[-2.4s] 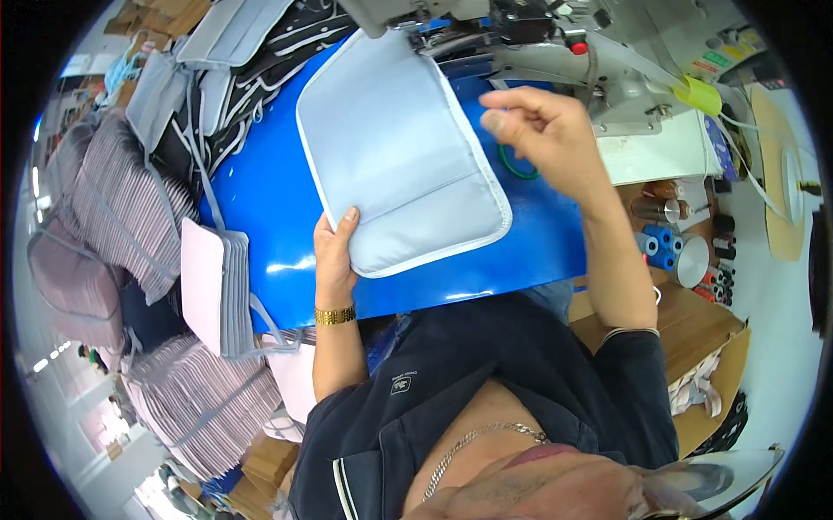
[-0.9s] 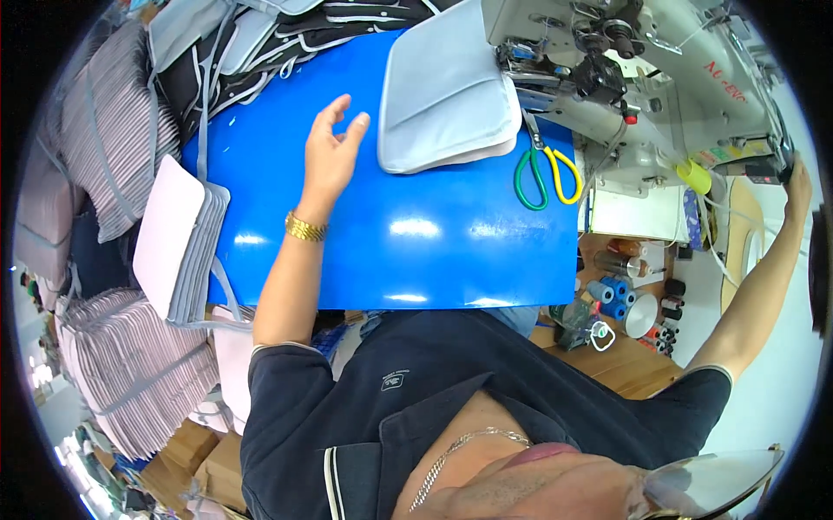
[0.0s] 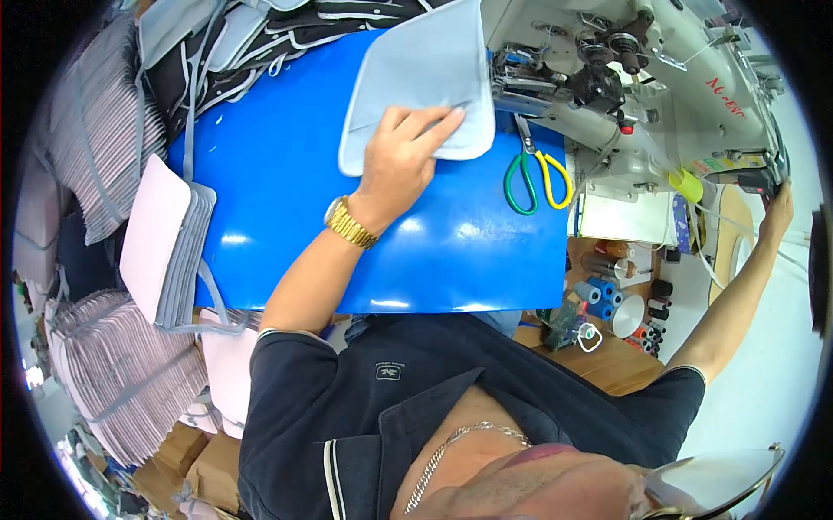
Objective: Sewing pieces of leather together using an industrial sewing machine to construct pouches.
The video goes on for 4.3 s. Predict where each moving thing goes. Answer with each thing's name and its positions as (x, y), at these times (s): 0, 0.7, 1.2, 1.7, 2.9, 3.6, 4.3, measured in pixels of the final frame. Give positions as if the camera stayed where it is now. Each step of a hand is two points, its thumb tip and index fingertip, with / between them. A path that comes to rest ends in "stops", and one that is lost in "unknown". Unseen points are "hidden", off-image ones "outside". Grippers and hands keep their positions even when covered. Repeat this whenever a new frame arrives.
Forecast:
light grey pouch with bound edges: (419, 88) (416, 132) stops
thin grey sewing thread: hidden hidden (507, 35) (505, 89) (495, 71) (479, 148) (466, 205)
left hand: (426, 147)/(461, 120) (448, 134)/(450, 119) (505, 39)/(489, 29) (498, 112)/(496, 106) (504, 56)/(497, 50) (479, 104)/(509, 96) (455, 208)/(458, 202)
right hand: (783, 182)/(773, 175) (537, 241)/(541, 225) (519, 232)/(520, 220) (517, 212)/(515, 197) (486, 102)/(463, 70) (482, 128)/(477, 106) (538, 166)/(534, 147)

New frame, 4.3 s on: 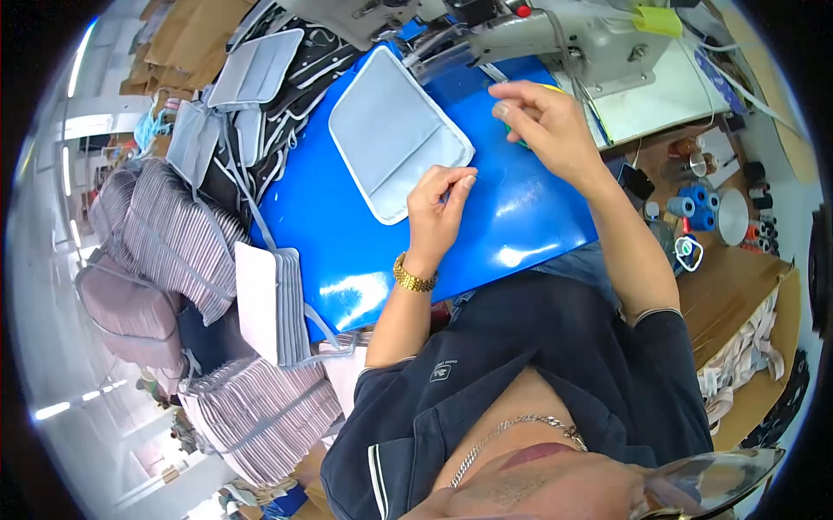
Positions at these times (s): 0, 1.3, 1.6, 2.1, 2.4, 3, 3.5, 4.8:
plastic bottle of amber oil: (692, 159) (692, 159) (692, 159) (692, 159) (704, 160) (757, 160) (684, 98) (659, 80)
thin grey sewing thread: (476, 173) (471, 173) (464, 170) (455, 167) (457, 161) (462, 151) (470, 146) hidden
left hand: (468, 181)/(468, 175) (460, 177)/(459, 175) (425, 159)/(425, 158) (431, 166)/(427, 169) (419, 171)/(415, 173) (448, 148)/(447, 146) (456, 142)/(455, 141) (459, 149)/(457, 147)
right hand: (504, 103)/(495, 89) (630, 32)/(620, 23) (757, 188)/(755, 180) (695, 166)/(707, 173) (696, 159)/(705, 163) (750, 159)/(752, 148) (662, 67)/(668, 55) (654, 112)/(673, 85)

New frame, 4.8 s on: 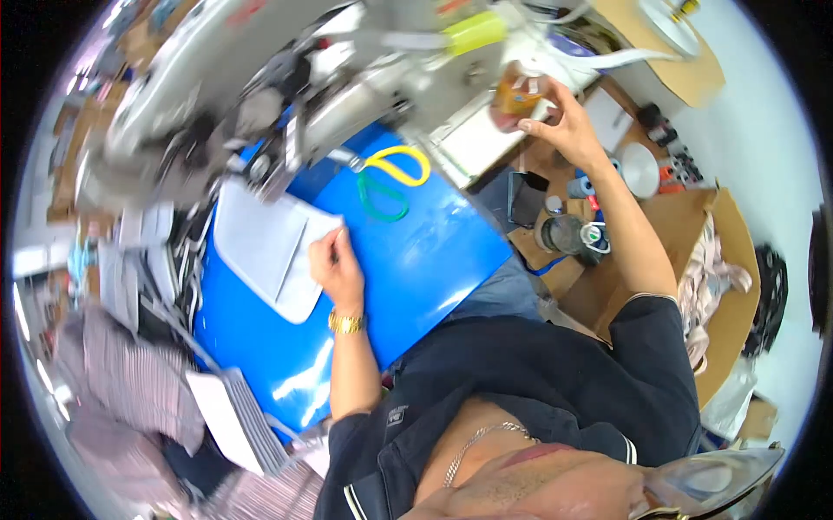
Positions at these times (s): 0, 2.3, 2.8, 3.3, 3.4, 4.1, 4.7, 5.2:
plastic bottle of amber oil: (518, 95) (313, 152) (309, 154) (309, 143) (314, 136) (311, 158) (316, 151) (337, 155)
left hand: (346, 230)/(344, 228) (375, 212)/(371, 214) stops
right hand: (531, 121)/(546, 83) (419, 118)/(397, 55) (413, 122)/(390, 56) (402, 110)/(387, 48) (409, 110)/(387, 43) (417, 124)/(397, 62) (414, 122)/(400, 64) (414, 164)/(418, 86)

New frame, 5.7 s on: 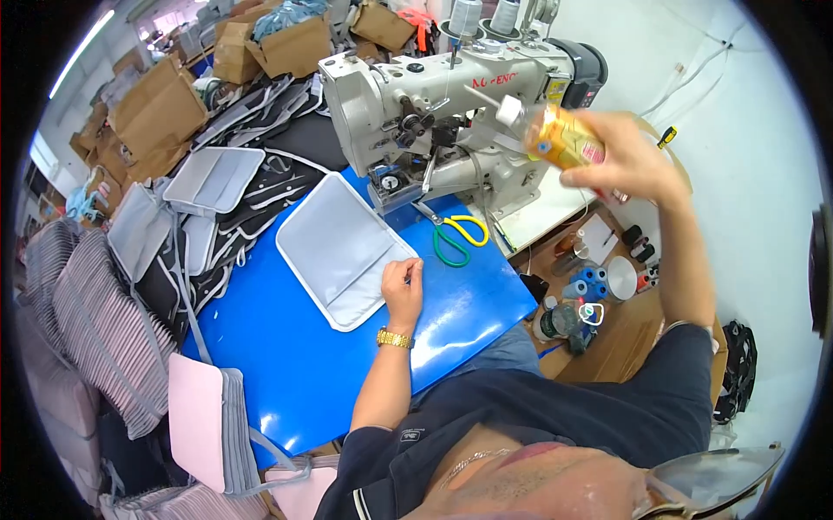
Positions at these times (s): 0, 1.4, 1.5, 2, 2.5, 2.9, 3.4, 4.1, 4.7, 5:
plastic bottle of amber oil: (562, 139) (506, 65) (502, 65) (500, 64) (512, 82) (620, 185) (625, 229) (595, 234) (580, 247) (580, 247)
right hand: (566, 179)/(567, 131) (531, 97)/(521, 50) (526, 97)/(516, 51) (521, 97)/(512, 49) (530, 114)/(530, 72) (640, 153)/(624, 125) (612, 244)/(618, 241) (585, 255)/(590, 255) (618, 251)/(619, 254) (622, 220)/(619, 221)

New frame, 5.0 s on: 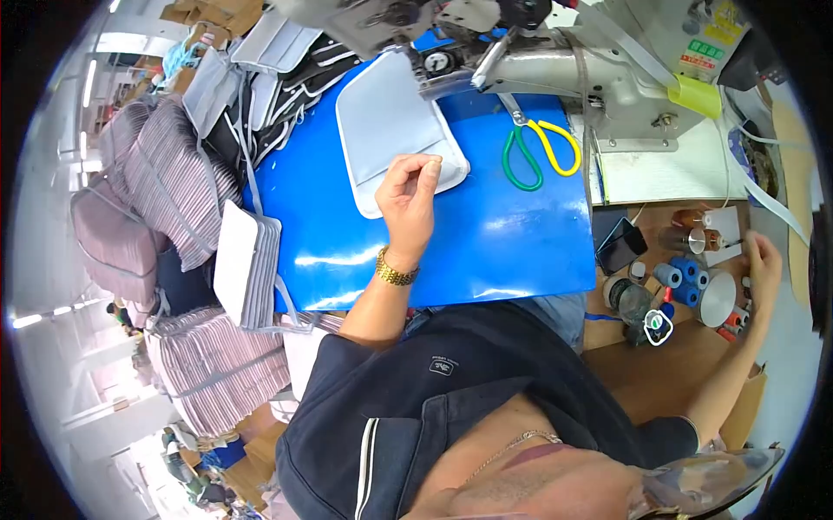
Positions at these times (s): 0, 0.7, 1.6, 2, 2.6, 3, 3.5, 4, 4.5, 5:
green and yellow scissors: (534, 142) (550, 146) (523, 233) (402, 171) stops
thin grey sewing thread: (441, 159) (450, 170) (460, 168) (389, 186) (413, 121) (431, 88) (439, 77) (456, 56) (448, 58) (459, 53)
left hand: (440, 165)/(441, 161) (444, 174)/(442, 168) (456, 170)/(454, 165) (407, 347)/(399, 329) (411, 240)/(411, 225) (418, 121)/(418, 116) (427, 91)/(425, 88) (453, 68)/(456, 57) (447, 71)/(447, 64) (455, 64)/(457, 54)
right hand: (753, 253)/(750, 251) (557, 163)/(572, 125) (521, 223)/(518, 210) (500, 181)/(502, 162) (435, 85)/(447, 92) (476, 53)/(485, 54) (475, 48)/(484, 46) (501, 163)/(507, 148) (505, 187)/(512, 170) (511, 190)/(517, 174)

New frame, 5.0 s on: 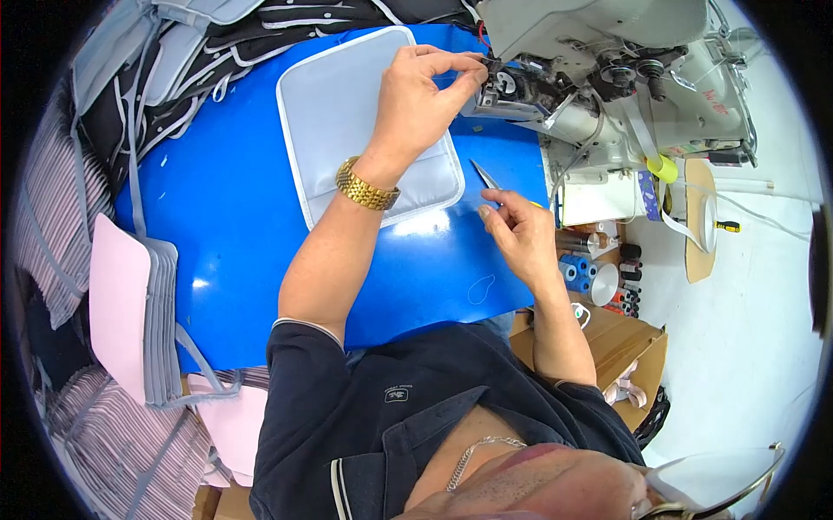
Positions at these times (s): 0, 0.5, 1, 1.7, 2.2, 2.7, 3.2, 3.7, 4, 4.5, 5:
thin grey sewing thread: (487, 69) (490, 67) (492, 67) (491, 67) (491, 66) (490, 66) (492, 65) (494, 63) (494, 64) (495, 69) (488, 120)
left hand: (479, 78)/(481, 68) (484, 78)/(481, 66) (483, 77)/(484, 67) (482, 77)/(485, 67) (482, 76)/(484, 67) (480, 78)/(483, 68) (481, 75)/(485, 66) (486, 72)/(485, 68) (487, 71)/(482, 63) (483, 73)/(482, 66) (460, 116)/(461, 116)
right hand: (483, 212)/(485, 196) (481, 213)/(484, 197) (495, 190)/(499, 173) (526, 125)/(531, 110) (512, 105)/(517, 93) (512, 110)/(518, 97) (512, 113)/(517, 96) (514, 94)/(517, 78) (514, 96)/(517, 84) (498, 82)/(500, 75) (504, 151)/(505, 146)

